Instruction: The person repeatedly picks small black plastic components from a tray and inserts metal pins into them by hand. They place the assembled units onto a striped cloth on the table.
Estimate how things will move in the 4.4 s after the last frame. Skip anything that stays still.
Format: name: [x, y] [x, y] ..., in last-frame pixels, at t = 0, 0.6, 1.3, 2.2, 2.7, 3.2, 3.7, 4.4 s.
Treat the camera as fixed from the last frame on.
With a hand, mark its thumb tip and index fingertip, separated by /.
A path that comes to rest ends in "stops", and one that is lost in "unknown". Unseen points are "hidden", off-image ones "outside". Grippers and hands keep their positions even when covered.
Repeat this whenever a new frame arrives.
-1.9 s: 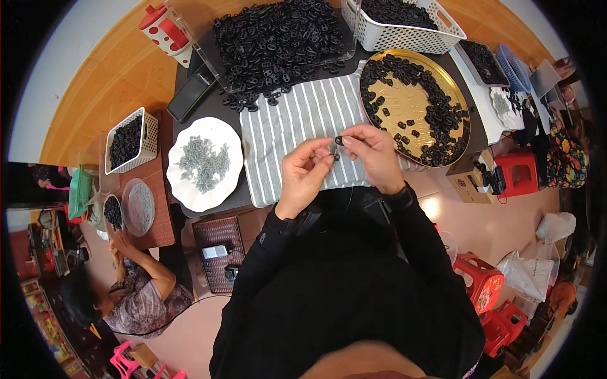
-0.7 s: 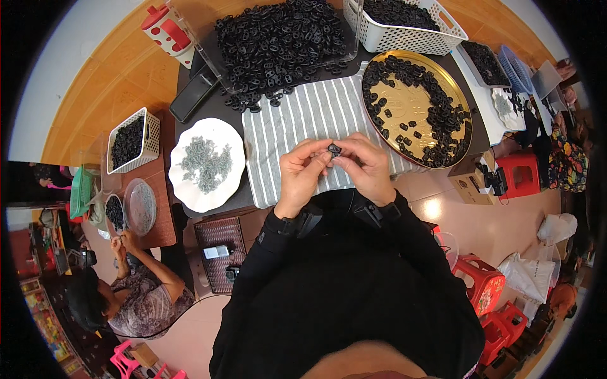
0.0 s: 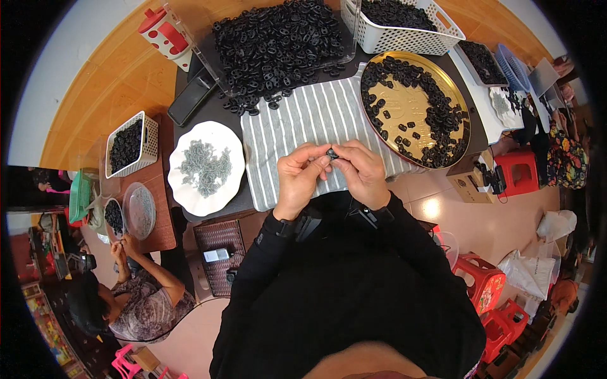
left hand: [327, 159]/[330, 146] [332, 163]/[337, 156] [328, 166]/[332, 165] [334, 166]/[334, 154] stops
right hand: [337, 160]/[335, 147] [346, 163]/[344, 155] [347, 175]/[344, 170] [342, 159]/[338, 157] [342, 158]/[339, 157] [346, 159]/[342, 157] [423, 56]/[419, 53] [407, 113]/[402, 103]

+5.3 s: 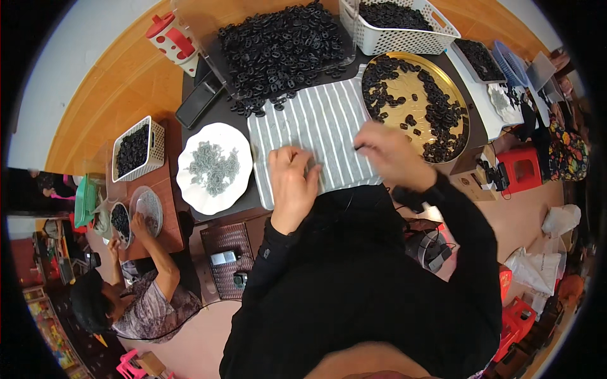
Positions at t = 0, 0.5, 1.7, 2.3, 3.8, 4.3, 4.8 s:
black oval plastic shell: [358, 147] [339, 156] [339, 156] [339, 156] [339, 156] [339, 156] [338, 162]
small black plastic clip piece: hidden hidden [312, 181] [296, 168] [329, 157] [319, 153] [323, 154]
left hand: [310, 164]/[308, 153] [307, 149]/[307, 143] [310, 183]/[314, 173] [296, 169]/[296, 161] [325, 157]/[327, 148] [313, 153]/[317, 142] [315, 153]/[319, 146]
right hand: [368, 147]/[365, 142] [377, 133]/[371, 126] [335, 166]/[334, 163] [323, 156]/[319, 151] [335, 151]/[332, 154] [356, 140]/[353, 138] [348, 165]/[342, 158]

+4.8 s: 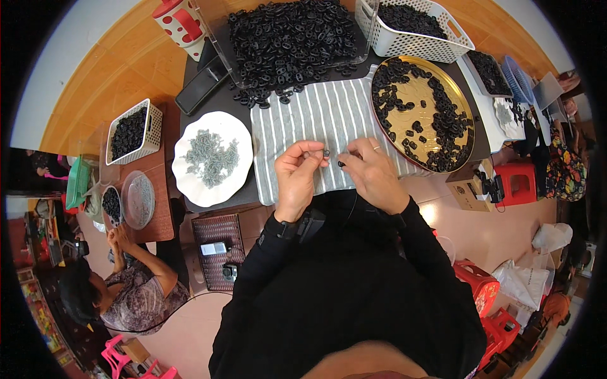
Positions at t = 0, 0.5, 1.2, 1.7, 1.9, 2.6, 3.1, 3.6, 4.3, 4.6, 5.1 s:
black oval plastic shell: [341, 163] [343, 155] [347, 150] [340, 153] [338, 155] [337, 153] [335, 153] [335, 152] [338, 160] [338, 159] [331, 162]
small black plastic clip piece: [326, 153] [326, 151] [337, 163] [337, 162] [337, 162] [335, 157] hidden hidden hidden hidden hidden
left hand: [318, 152]/[323, 145] [318, 150]/[319, 139] [331, 159]/[333, 147] [332, 159]/[335, 147] [333, 157]/[336, 147] [330, 157]/[332, 144] [327, 157]/[330, 144] [330, 158]/[331, 142] [331, 165]/[333, 149] [331, 165]/[333, 151] [326, 165]/[329, 157]
right hand: [351, 166]/[345, 159] [355, 151]/[356, 144] [352, 147]/[342, 142] [346, 151]/[341, 147] [345, 153]/[340, 151] [339, 164]/[336, 146] [342, 159]/[337, 145] [341, 155]/[335, 146] [340, 168]/[340, 150] [339, 168]/[336, 152] [336, 166]/[331, 157]

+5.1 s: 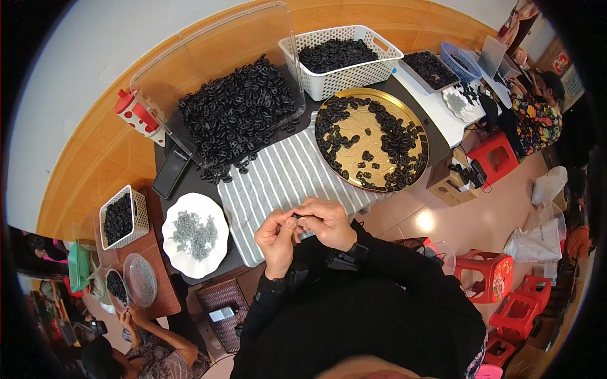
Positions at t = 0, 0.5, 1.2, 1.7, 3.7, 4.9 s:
left hand: [293, 220]/[293, 211] [295, 215]/[291, 198] [303, 219]/[301, 204] [278, 216]/[275, 204] [251, 192]/[251, 189] [236, 194]/[236, 193]
right hand: [301, 218]/[294, 212] [357, 65]/[349, 57] [348, 158]/[345, 154] [352, 169]/[349, 168] [319, 201]/[318, 199] [318, 203]/[318, 200]

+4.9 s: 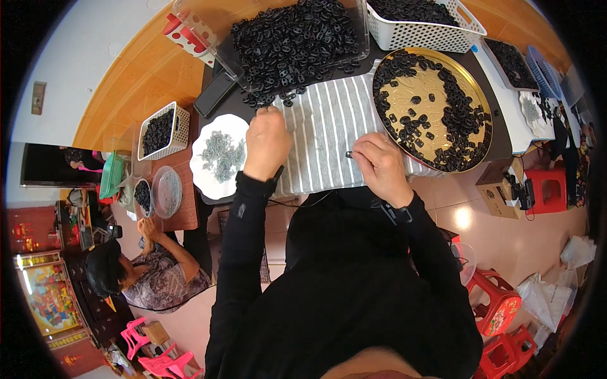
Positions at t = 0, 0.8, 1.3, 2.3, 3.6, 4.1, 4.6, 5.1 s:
small black plastic clip piece: [349, 154] [337, 170] [304, 156] [330, 158] [326, 162] [327, 151] stops
left hand: [275, 123]/[276, 122] [329, 172]/[328, 163] [299, 158]/[300, 153] [327, 161]/[326, 148] [324, 164]/[324, 156] [322, 153]/[328, 143] stops
right hand: [358, 154]/[359, 151] [348, 169]/[343, 161] [323, 143]/[321, 138] [334, 151]/[332, 146] [331, 156]/[326, 152] [397, 124]/[395, 116] [371, 155]/[363, 148] [363, 159]/[367, 153]

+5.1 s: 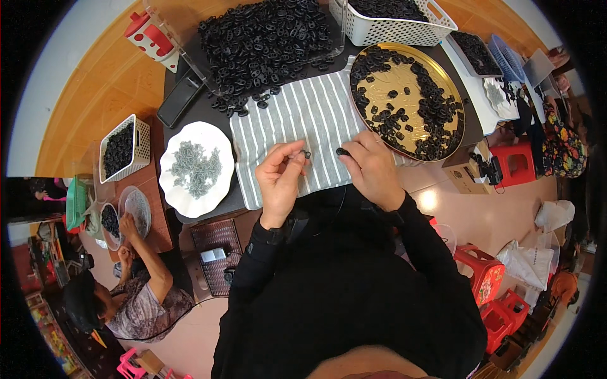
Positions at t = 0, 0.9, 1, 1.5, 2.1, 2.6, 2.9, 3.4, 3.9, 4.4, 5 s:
small black plastic clip piece: [307, 154] [321, 161] [326, 162] [328, 161] [328, 160] [328, 158] [328, 159] [328, 159] [329, 154] stops
black oval plastic shell: [342, 152] [342, 150] [337, 149] [334, 152] [330, 149] [330, 152] [330, 153] [327, 155] [329, 150] [330, 155] [331, 155]
left hand: [301, 157]/[305, 143] [315, 159]/[319, 149] [320, 160]/[324, 150] [323, 160]/[325, 150] [326, 159]/[327, 147] [323, 159]/[325, 147] [323, 158]/[325, 148] [322, 158]/[325, 147] [323, 157]/[323, 143] [326, 159]/[328, 146] [327, 164]/[330, 147]
right hand: [345, 158]/[349, 151] [344, 151]/[342, 146] [342, 146]/[334, 143] [338, 147]/[331, 144] [336, 150]/[331, 148] [335, 149]/[332, 149] [335, 148]/[330, 148] [331, 149]/[326, 148] [331, 164]/[333, 143] [333, 164]/[332, 147] [337, 163]/[332, 145]

